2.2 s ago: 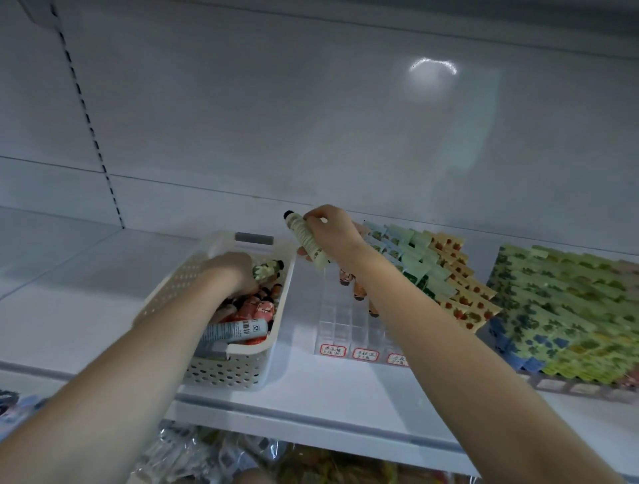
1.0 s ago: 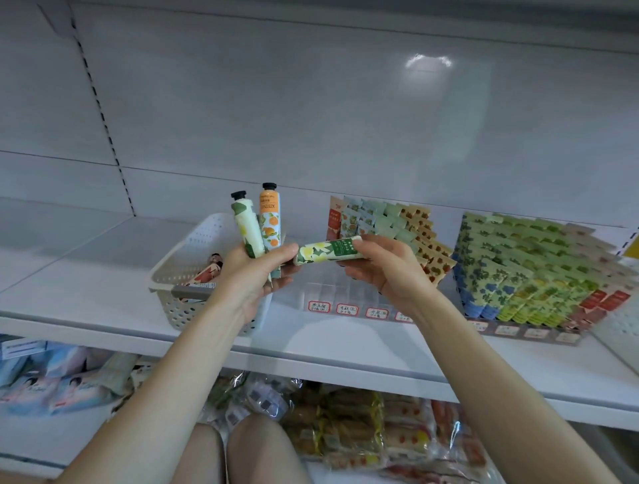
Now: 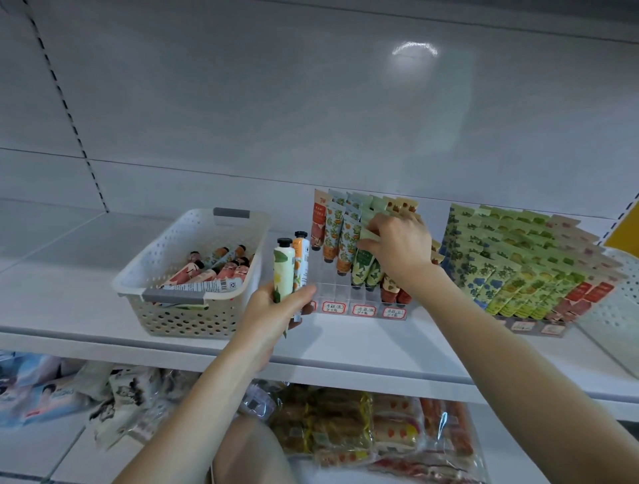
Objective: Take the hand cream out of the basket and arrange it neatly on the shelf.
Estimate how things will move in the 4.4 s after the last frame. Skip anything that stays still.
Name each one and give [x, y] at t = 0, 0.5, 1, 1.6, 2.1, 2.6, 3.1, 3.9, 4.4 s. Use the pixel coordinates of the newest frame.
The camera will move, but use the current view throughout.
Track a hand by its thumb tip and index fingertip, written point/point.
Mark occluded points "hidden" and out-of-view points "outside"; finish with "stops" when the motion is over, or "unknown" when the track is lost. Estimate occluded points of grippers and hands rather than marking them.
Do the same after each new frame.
green lemon-print hand cream tube: [284, 272] [288, 270] [289, 269] [276, 252] [288, 230] [276, 257] [275, 262] [286, 262] [286, 263]
orange-print blue hand cream tube: [301, 265] [310, 270] [315, 267] [323, 251] [328, 274] [337, 233] [330, 245] stops
left hand: [315, 283]/[309, 279] [318, 283]/[312, 271] [319, 282]/[316, 274] [298, 261]/[299, 257] [308, 248]/[300, 237] [281, 256]/[292, 273] [280, 261]/[291, 279] [284, 260]/[302, 272] [280, 260]/[301, 270]
right hand: [359, 232]/[372, 223] [360, 225]/[367, 225] [360, 224]/[372, 228] [338, 228]/[339, 226] [320, 276]/[323, 276] [335, 216]/[341, 221] [332, 211]/[340, 220] [338, 208]/[345, 215] [336, 206]/[341, 206]

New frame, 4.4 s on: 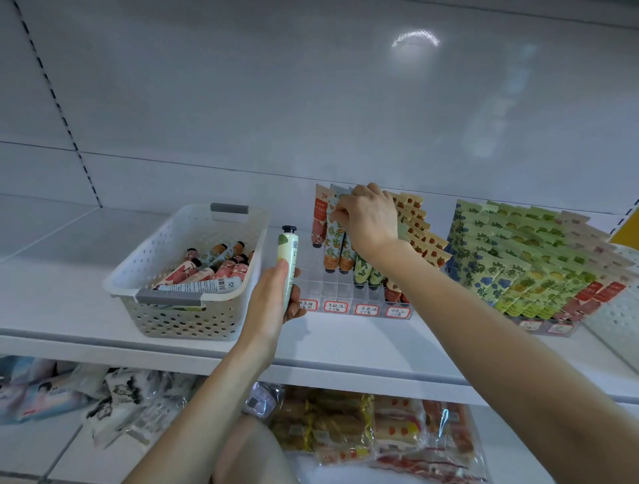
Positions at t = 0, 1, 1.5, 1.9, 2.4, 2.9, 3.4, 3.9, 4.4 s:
green lemon-print hand cream tube: [288, 262] [309, 255] [333, 261] [392, 252] [387, 276] stops
left hand: [281, 259]/[303, 269] [319, 265]/[313, 247] [313, 235]/[317, 224] [305, 321]/[302, 310] [304, 332]/[295, 319] stops
right hand: [339, 202]/[344, 202] [320, 192]/[318, 205] [330, 266]/[325, 257] [392, 235]/[395, 207] [393, 256]/[401, 257] [399, 240]/[404, 252] [391, 240]/[398, 250] [404, 242]/[410, 257] [400, 241]/[400, 245]

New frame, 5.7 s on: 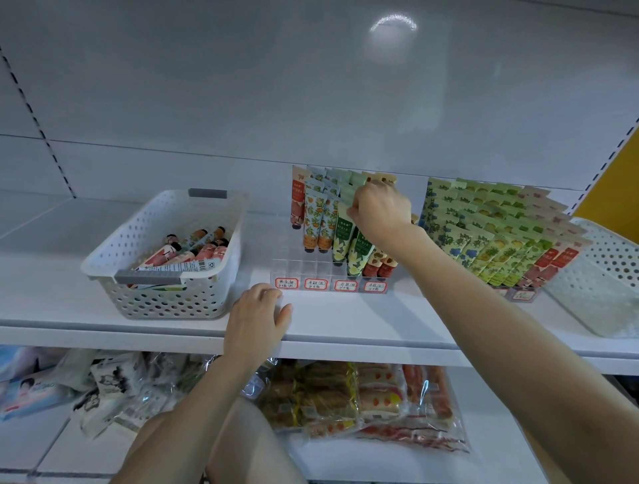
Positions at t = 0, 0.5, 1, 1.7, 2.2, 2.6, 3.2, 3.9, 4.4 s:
green lemon-print hand cream tube: [360, 248] [360, 248] [360, 247] [363, 248] [339, 238] stops
pink and red hand cream tube: hidden hidden hidden hidden hidden hidden [212, 252] [211, 177] [248, 203]
pink and red hand cream tube: hidden hidden hidden hidden hidden hidden hidden [153, 189] [191, 179]
pink and red hand cream tube: hidden hidden hidden hidden hidden hidden hidden [138, 205] [175, 194]
left hand: [288, 304]/[279, 294] [288, 302]/[280, 292] [288, 300]/[280, 288] [287, 299]/[279, 288] [227, 225]/[216, 223] [188, 253]/[158, 259] [189, 260]/[177, 261] [175, 168]/[149, 168] [213, 165]/[188, 151]
right hand: [354, 201]/[360, 202] [364, 212]/[370, 215] [366, 212]/[372, 217] [357, 200]/[365, 205] [277, 182]/[278, 193] [219, 222]/[214, 225] [203, 245]/[207, 240] [245, 185]/[242, 188] [244, 205]/[247, 198]

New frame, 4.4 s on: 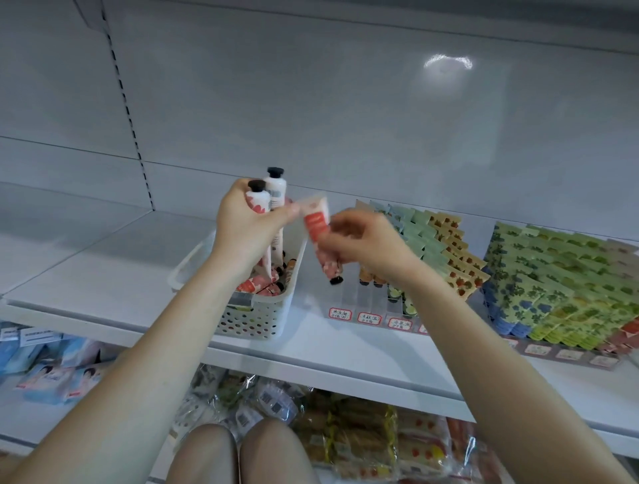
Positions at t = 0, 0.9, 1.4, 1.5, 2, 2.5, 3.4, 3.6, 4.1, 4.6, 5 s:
pink and red hand cream tube: [323, 237] [343, 221] [344, 220] [345, 221] [345, 228] stops
pink and red hand cream tube: [276, 213] [277, 225] [291, 225] [294, 226] [297, 223] [295, 226] [298, 227] [300, 229] [306, 229] stops
pink and red hand cream tube: [261, 225] [261, 240] [276, 241] [279, 241] [282, 237] [281, 242] [281, 241] [283, 242] [287, 242] [286, 244] [291, 242]
left hand: [297, 201]/[277, 187] [284, 210]/[279, 212] [299, 212]/[296, 215] [301, 213]/[298, 215] [305, 210]/[302, 212] [303, 212]/[299, 216] [308, 212]/[304, 208] [309, 213]/[305, 208] [315, 215]/[308, 209] [314, 217]/[306, 208] [318, 215]/[315, 208]
right hand: [318, 239]/[321, 232] [350, 190]/[348, 196] [349, 190]/[348, 197] [350, 191]/[348, 201] [348, 190]/[346, 193] [352, 192]/[346, 195] [348, 192]/[346, 195] [357, 194]/[350, 196] [355, 192]/[351, 195] stops

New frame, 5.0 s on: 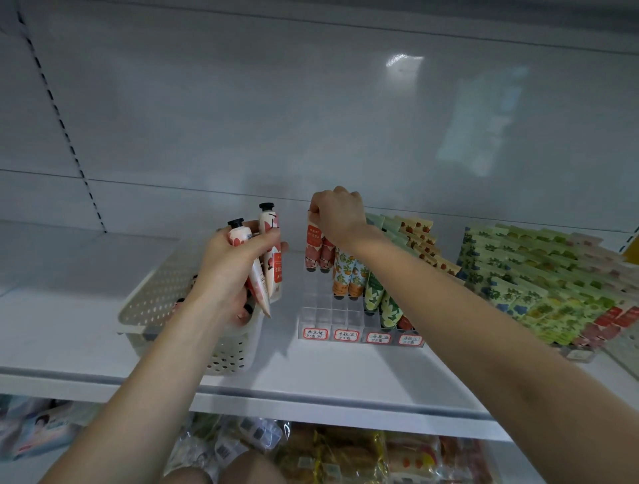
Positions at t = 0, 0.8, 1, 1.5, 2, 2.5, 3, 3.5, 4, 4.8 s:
pink and red hand cream tube: [271, 250] [271, 251] [269, 251] [265, 255] [270, 254] [270, 253] [300, 263] [293, 234] [343, 193] [325, 253]
pink and red hand cream tube: [252, 265] [251, 266] [249, 267] [245, 270] [250, 269] [248, 268] [266, 272] [237, 263] [231, 278] [236, 259]
left hand: [279, 233]/[275, 226] [278, 234]/[274, 226] [276, 235]/[271, 227] [271, 239]/[265, 230] [277, 239]/[270, 229] [277, 237]/[271, 227] [304, 236]/[301, 228] [272, 222]/[264, 217] [236, 208]/[237, 235] [223, 244]/[226, 255]
right hand: [317, 203]/[312, 205] [313, 206]/[315, 206] [311, 201]/[312, 203] [315, 202]/[314, 204] [317, 201]/[315, 205] [318, 199]/[315, 197] [294, 201]/[293, 202] [332, 210]/[323, 212] [330, 195]/[337, 177] [320, 224]/[330, 224]

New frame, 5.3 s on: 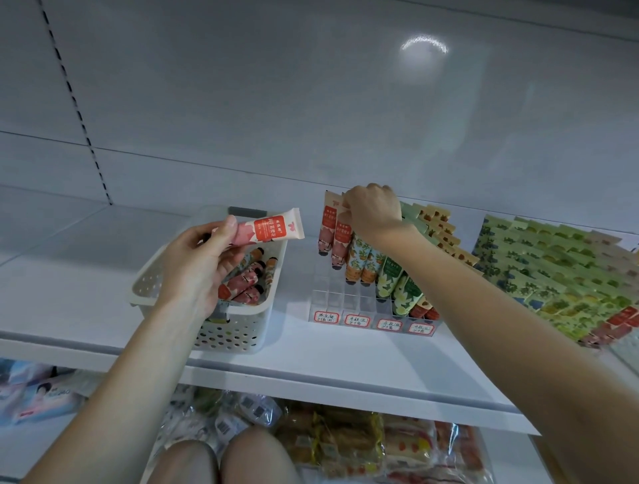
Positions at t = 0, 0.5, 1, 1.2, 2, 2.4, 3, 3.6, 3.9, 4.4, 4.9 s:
pink and red hand cream tube: [341, 239] [341, 239] [342, 239] [341, 239] [340, 239] [343, 239] [344, 237] [348, 251] stops
pink and red hand cream tube: [260, 230] [264, 219] [267, 219] [271, 217] [271, 214] [273, 214] [274, 211] [324, 184] [339, 220] [328, 236] [327, 237]
left hand: [234, 218]/[233, 224] [237, 218]/[236, 227] [242, 216]/[238, 226] [245, 215]/[241, 225] [244, 215]/[241, 223] [245, 214]/[242, 222] [247, 212]/[245, 221] [279, 212]/[267, 210] [340, 316]/[333, 295] [327, 334]/[308, 323] [327, 335]/[308, 323]
right hand: [348, 204]/[350, 206] [346, 193]/[348, 205] [356, 198]/[350, 203] [357, 199]/[356, 207] [347, 203]/[346, 202] [357, 201]/[352, 202] [342, 200]/[350, 198] [348, 148]/[349, 161] [346, 180]/[354, 197] [341, 196]/[339, 205] [348, 201]/[339, 210]

